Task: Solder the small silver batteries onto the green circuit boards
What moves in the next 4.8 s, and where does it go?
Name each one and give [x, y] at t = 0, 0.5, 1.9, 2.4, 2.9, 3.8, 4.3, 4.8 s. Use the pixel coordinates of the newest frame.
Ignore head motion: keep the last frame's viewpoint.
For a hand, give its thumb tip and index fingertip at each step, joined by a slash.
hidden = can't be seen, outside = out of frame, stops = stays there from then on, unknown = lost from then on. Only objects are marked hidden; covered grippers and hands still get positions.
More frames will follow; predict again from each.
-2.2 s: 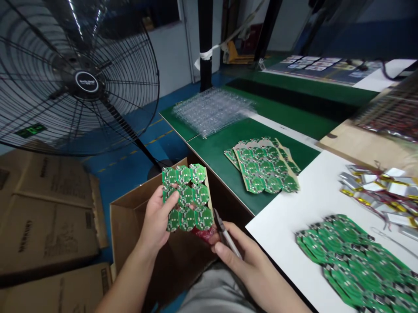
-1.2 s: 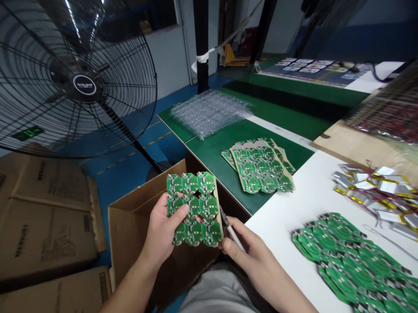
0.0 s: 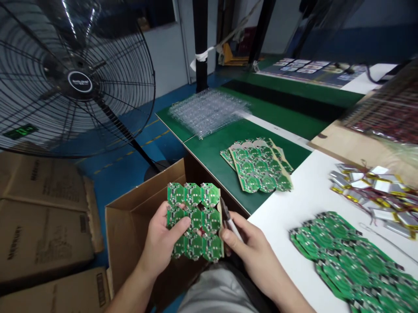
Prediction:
grey-handled cutting pliers: [231, 225] [217, 224] hidden outside outside [232, 243] [233, 243] [234, 249]
green circuit board panel: [195, 221] [172, 203] hidden [362, 275] [353, 258] stops
green circuit board panel: [259, 168] [259, 168] [267, 164] [264, 166] [259, 170] [190, 198] [191, 201] [193, 205]
left hand: [190, 216]/[186, 203] [158, 195]/[158, 189] [255, 168]/[241, 178] [257, 166]/[241, 171] [237, 174]/[232, 175] [184, 198]/[180, 191] [184, 200]/[180, 191] [182, 203]/[181, 191]
right hand: [219, 228]/[212, 221] [205, 224]/[206, 220] unknown

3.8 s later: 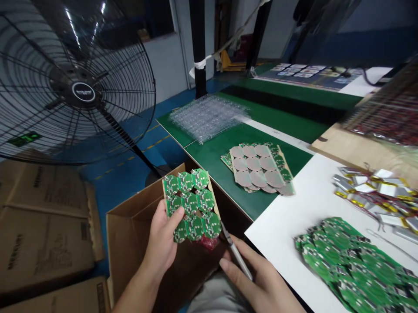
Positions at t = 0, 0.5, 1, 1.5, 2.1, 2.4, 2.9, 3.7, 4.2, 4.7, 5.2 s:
grey-handled cutting pliers: [235, 252] [236, 251] [237, 259] [232, 243] [234, 231] [236, 231] [216, 228] [250, 236] [232, 258] stops
green circuit board panel: [191, 205] [192, 208] [194, 212] [190, 216] [196, 227] [199, 229] [174, 215] [204, 224] [188, 216] stops
left hand: [185, 205]/[181, 197] [185, 207]/[181, 197] [183, 210]/[182, 198] [183, 219]/[178, 205] [187, 227]/[184, 211] [189, 230]/[186, 212] [167, 217]/[164, 199] [192, 225]/[191, 210] [183, 208]/[176, 194] [183, 208]/[174, 191] [183, 208]/[174, 191]
right hand: [220, 260]/[214, 237] [223, 257]/[216, 229] [229, 271]/[230, 287] [218, 250]/[211, 229] [221, 233]/[214, 210] [223, 244]/[214, 229] [206, 232]/[209, 217] [228, 224]/[234, 216] [216, 271]/[217, 268] [216, 271]/[210, 243] [218, 270]/[211, 245]

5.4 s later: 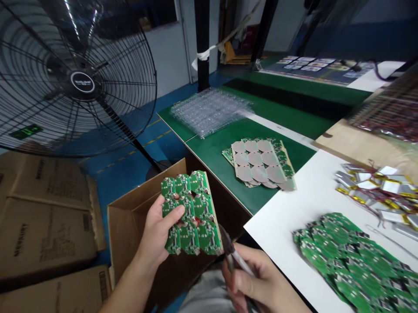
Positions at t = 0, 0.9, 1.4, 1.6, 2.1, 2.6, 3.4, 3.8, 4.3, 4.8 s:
grey-handled cutting pliers: [236, 259] [233, 253] [235, 242] [233, 239] [231, 234] [233, 225] [237, 214] [257, 220] outside hidden
green circuit board panel: [191, 213] [187, 212] [191, 218] [193, 219] [195, 222] [198, 226] [178, 201] [204, 215] [398, 280] [368, 265]
green circuit board panel: [257, 161] [257, 161] [257, 161] [257, 161] [257, 161] [257, 161] [257, 161] [257, 161] [258, 159] [250, 155]
left hand: [187, 205]/[181, 190] [185, 205]/[177, 189] [189, 210]/[183, 193] [192, 212]/[184, 194] [192, 214]/[187, 197] [198, 220]/[191, 202] [172, 195]/[167, 190] [203, 208]/[192, 189] [251, 165]/[239, 173] [249, 159]/[239, 166]
right hand: [232, 272]/[223, 277] [221, 261]/[212, 232] [228, 253]/[214, 221] [223, 248]/[213, 218] [224, 245]/[209, 224] [222, 234]/[215, 216] [223, 210]/[220, 208] [237, 225]/[239, 210] outside outside

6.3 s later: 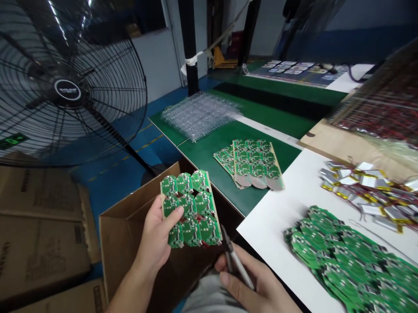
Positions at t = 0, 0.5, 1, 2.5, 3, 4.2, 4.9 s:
grey-handled cutting pliers: [234, 259] [238, 267] [232, 242] [259, 238] [277, 232] [236, 252] [235, 242]
green circuit board panel: [190, 209] [192, 216] [192, 222] [192, 252] [218, 230] [192, 209] [197, 222]
left hand: [184, 204]/[178, 190] [185, 208]/[179, 193] [186, 218]/[181, 201] [183, 248]/[185, 222] [170, 258]/[201, 210] [183, 205]/[184, 192] [186, 216]/[190, 203]
right hand: [217, 268]/[219, 272] [227, 281]/[223, 285] [219, 248]/[208, 225] [227, 233]/[229, 219] [244, 225]/[248, 219] [221, 263]/[219, 260] [223, 247]/[214, 230]

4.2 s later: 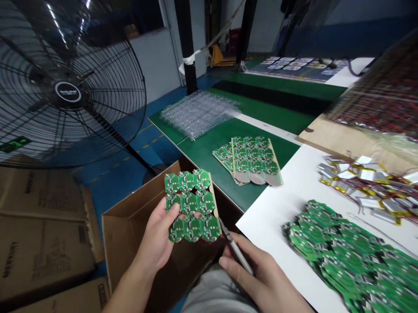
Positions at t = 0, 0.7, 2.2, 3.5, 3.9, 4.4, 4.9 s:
grey-handled cutting pliers: [234, 246] [233, 235] [202, 234] outside outside [286, 244] [250, 243]
green circuit board panel: [191, 205] [196, 217] [160, 201] [349, 256] [358, 256] stops
green circuit board panel: [254, 155] [254, 155] [254, 155] [260, 152] [262, 151] [223, 182] [206, 198]
left hand: [182, 201]/[183, 189] [185, 211]/[189, 200] [161, 206]/[155, 190] [242, 159]/[233, 153] [242, 151]/[234, 150] [220, 208]/[217, 189] [200, 202]/[196, 188]
right hand: [219, 256]/[218, 254] [221, 240]/[212, 225] [196, 243]/[193, 220] outside outside [306, 254]/[266, 220] [235, 253]/[233, 254]

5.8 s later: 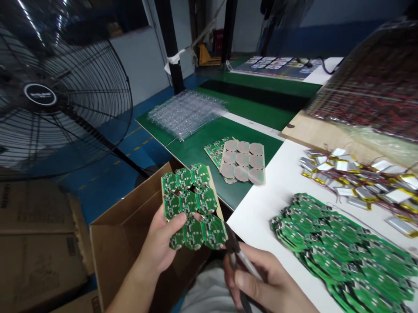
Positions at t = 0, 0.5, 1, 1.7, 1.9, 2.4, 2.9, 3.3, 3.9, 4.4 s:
grey-handled cutting pliers: [240, 259] [226, 237] [226, 236] [230, 226] [232, 229] [214, 221] [225, 227] [233, 227] [230, 254] [230, 255]
green circuit board panel: [193, 208] [182, 215] [184, 218] [190, 226] [192, 231] [164, 223] [180, 254] [191, 209] [182, 214] [182, 215]
left hand: [185, 212]/[183, 198] [181, 223]/[177, 207] [181, 229]/[181, 212] [186, 234]/[187, 218] [187, 240]/[191, 221] [157, 235]/[163, 208] [143, 243]/[168, 207] [183, 215]/[181, 200] [179, 201]/[171, 190] [179, 201]/[173, 194]
right hand: [232, 268]/[229, 283] [213, 241]/[204, 214] [215, 247]/[203, 225] [216, 230]/[208, 204] [220, 238]/[212, 235] [202, 225]/[201, 213] [208, 234]/[211, 221] [220, 225]/[223, 210] [211, 271]/[218, 269] [213, 275]/[211, 257]

